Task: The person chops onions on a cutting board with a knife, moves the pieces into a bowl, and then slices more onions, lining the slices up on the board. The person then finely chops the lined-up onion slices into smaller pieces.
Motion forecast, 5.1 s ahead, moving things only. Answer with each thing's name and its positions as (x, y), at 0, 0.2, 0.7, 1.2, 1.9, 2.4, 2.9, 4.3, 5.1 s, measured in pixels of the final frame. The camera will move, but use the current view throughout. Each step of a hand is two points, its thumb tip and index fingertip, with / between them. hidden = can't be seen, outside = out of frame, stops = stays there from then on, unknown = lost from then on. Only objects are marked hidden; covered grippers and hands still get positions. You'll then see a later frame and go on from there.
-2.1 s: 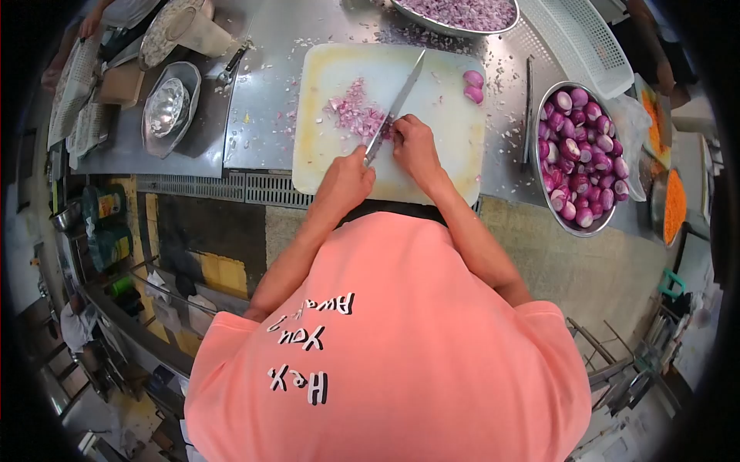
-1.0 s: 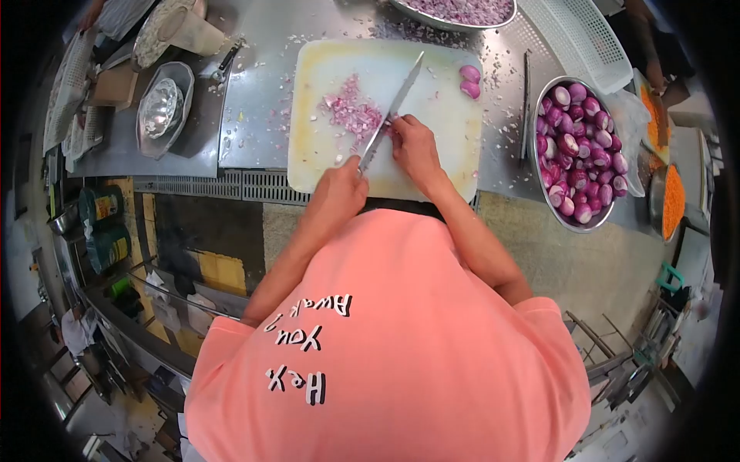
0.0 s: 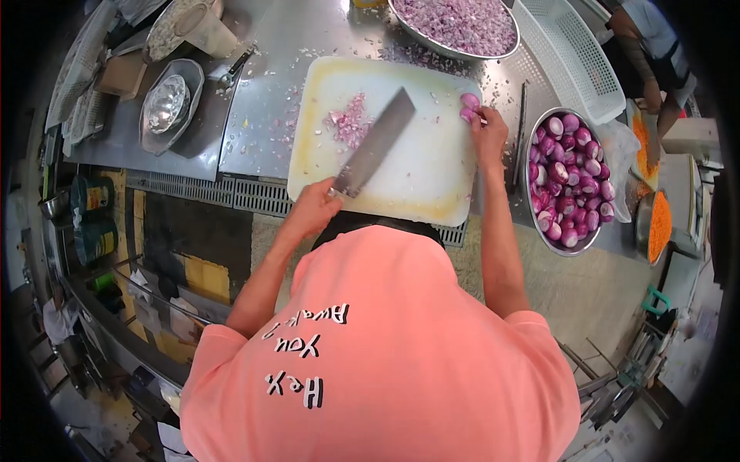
cleaver with wooden handle: (372, 148) (354, 129) (385, 144) (382, 153) (386, 154) (388, 153) (395, 153) (392, 133) (379, 131)
peeled red onion half: (469, 114) (439, 128) (395, 145) (413, 145) (396, 147) (393, 142) (404, 144) (396, 143) (393, 142)
left hand: (342, 202)/(340, 198) (331, 189)/(324, 179) (347, 198)/(343, 194) (348, 203)/(345, 186) (344, 203)/(342, 186) (342, 204)/(339, 194) (356, 205)/(349, 194) (364, 183)/(357, 175) (359, 183)/(348, 177)
right hand: (477, 111)/(478, 106) (445, 124)/(446, 120) (403, 145)/(399, 138) (406, 149)/(404, 143) (406, 150)/(404, 142) (407, 151)/(407, 146) (408, 154)/(408, 147) (399, 149)/(396, 144) (400, 149)/(395, 144)

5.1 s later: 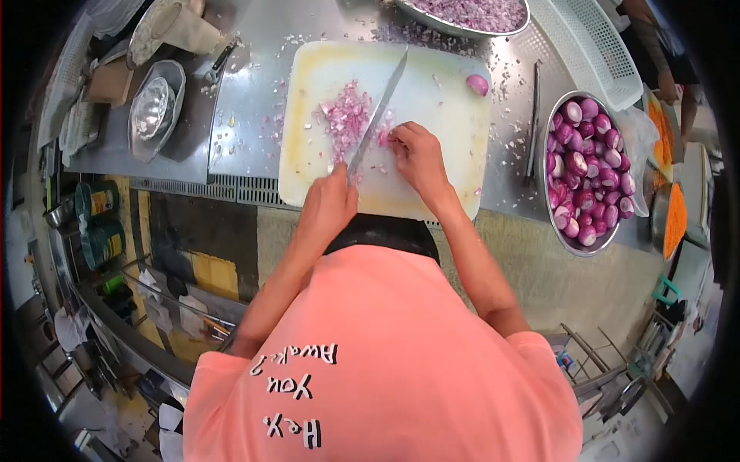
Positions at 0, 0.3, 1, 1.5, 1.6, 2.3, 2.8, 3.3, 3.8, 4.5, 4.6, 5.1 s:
cleaver with wooden handle: (373, 122) (379, 124) (390, 128) (396, 126) (396, 124) (404, 130) (390, 150) (389, 160) (393, 152) (391, 163) stops
peeled red onion half: (386, 137) (380, 140) (385, 153) (388, 153) (392, 155) hidden hidden hidden hidden hidden hidden hidden
left hand: (353, 182)/(341, 176) (357, 182)/(345, 176) (372, 180)/(361, 177) (376, 183)/(362, 179) (376, 177)/(364, 174) (393, 187)/(375, 185) (529, 433)/(569, 418) outside outside outside outside outside
right hand: (399, 140)/(393, 135) (390, 148)/(388, 145) (395, 148)/(392, 145) (396, 152)/(395, 149) (404, 150)/(403, 146) (404, 142)/(390, 120) (405, 141)/(397, 118) (409, 139)/(400, 120) stops

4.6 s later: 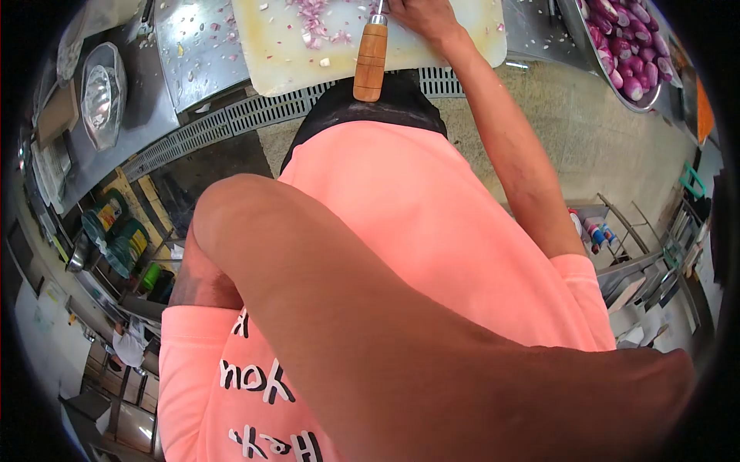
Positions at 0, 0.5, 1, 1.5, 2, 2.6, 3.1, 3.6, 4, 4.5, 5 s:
cleaver with wooden handle: (380, 6) (381, 10) outside outside outside outside outside outside outside outside outside
left hand: outside/(592, 456) outside/(588, 453) (351, 156)/(385, 135) (290, 160)/(291, 134) (331, 14)/(341, 1) (368, 34)/(353, 22) (320, 54)/(303, 46) (344, 18)/(332, 32) (344, 23)/(332, 37) (357, 3)/(342, 22) (365, 7)/(349, 20)

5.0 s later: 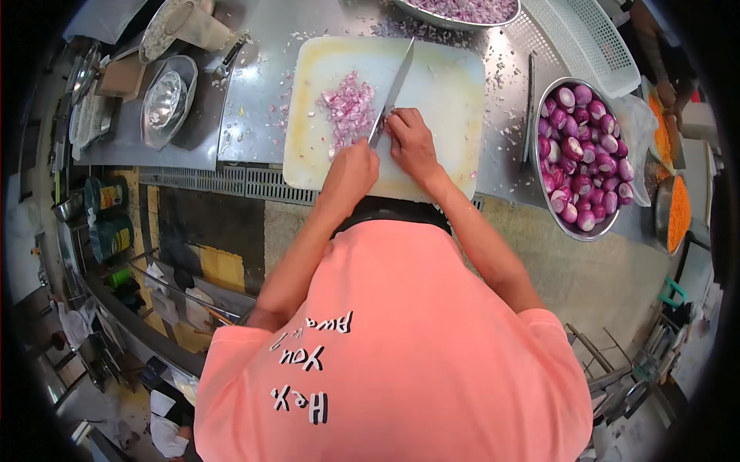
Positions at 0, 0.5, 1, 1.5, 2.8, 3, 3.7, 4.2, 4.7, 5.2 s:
cleaver with wooden handle: (390, 100) (378, 99) (380, 100) (391, 102) (392, 97) (396, 101) (403, 98) (360, 112) (334, 107) (314, 101)
left hand: (375, 146)/(363, 152) (362, 148)/(352, 153) (362, 150)/(355, 154) (376, 144)/(365, 150) (372, 148)/(366, 155) (373, 146)/(366, 150) (381, 148)/(372, 156) (340, 157)/(336, 155) (309, 158)/(306, 151) (293, 144)/(288, 148)
right hand: (394, 129)/(390, 120) (396, 126)/(394, 119) (393, 120)/(390, 116) (400, 124)/(393, 118) (397, 128)/(394, 122) (398, 129)/(395, 126) (450, 127)/(452, 118) (564, 144)/(578, 137) (543, 109)/(550, 98) (444, 60)/(457, 44)

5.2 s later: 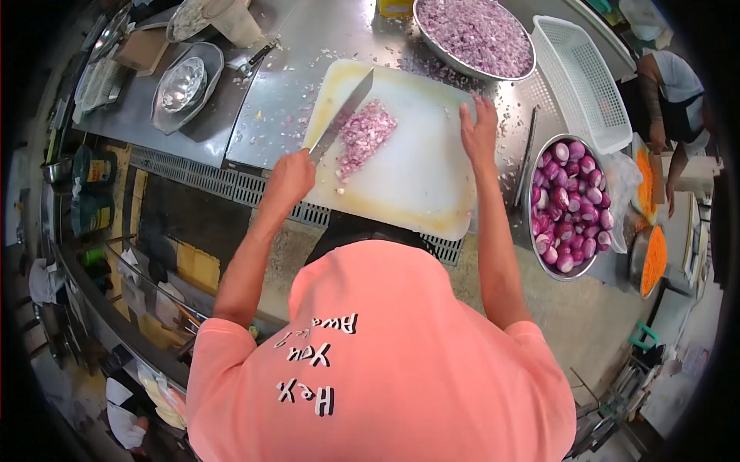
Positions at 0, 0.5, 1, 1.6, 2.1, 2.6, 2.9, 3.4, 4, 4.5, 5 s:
cleaver with wooden handle: (338, 121) (346, 111) (341, 137) (357, 152) (444, 86) (354, 152) (354, 156) (351, 156) (349, 155) stops
pile of chopped red onion: (364, 134) (357, 140) (354, 153) (363, 150) (480, 11) hidden hidden hidden hidden hidden hidden
left hand: (310, 158)/(304, 161) (319, 149)/(317, 150) (322, 181)/(318, 185) (369, 195)/(368, 204) (427, 126)/(420, 151) (346, 183)/(343, 195) (346, 189)/(344, 195) (348, 188)/(342, 197) (346, 189)/(342, 196) (345, 189)/(341, 197) (341, 187)/(340, 186)
right hand: (461, 105)/(474, 92) (377, 142)/(377, 124) (366, 141)/(361, 129) (361, 155)/(374, 125) (479, 5)/outside outside (474, 2)/outside (455, 21)/(456, 9) (507, 6)/outside outside (511, 30)/(514, 20)

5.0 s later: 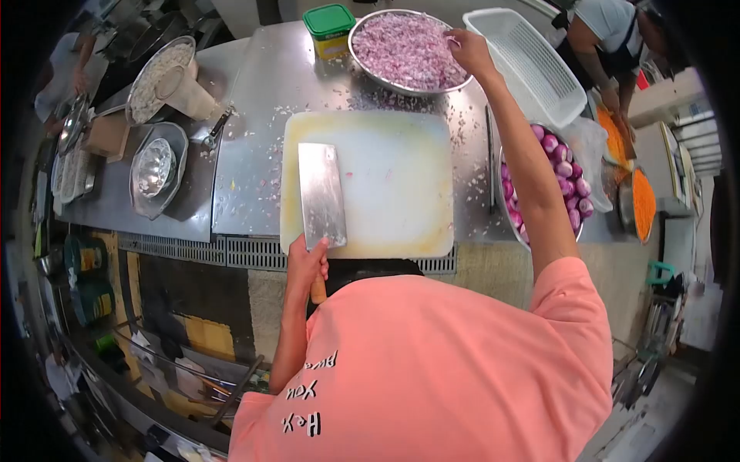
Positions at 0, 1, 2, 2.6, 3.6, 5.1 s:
cleaver with wooden handle: (323, 202) (330, 183) (357, 191) (364, 166) (370, 170) (388, 166)
peeled red onion: hidden (537, 181) (371, 182) (373, 187) (358, 211) (370, 208)
left hand: (326, 237)/(325, 236) (331, 218)/(328, 216) (334, 239)/(327, 236) (346, 202)/(340, 199) (349, 224)/(344, 212) (363, 216)/(361, 205)
right hand: (444, 39)/(445, 29) (528, 178)/(539, 172) (383, 176)/(381, 173) (371, 197)/(368, 181) (369, 205)/(366, 203) (374, 208)/(373, 203)

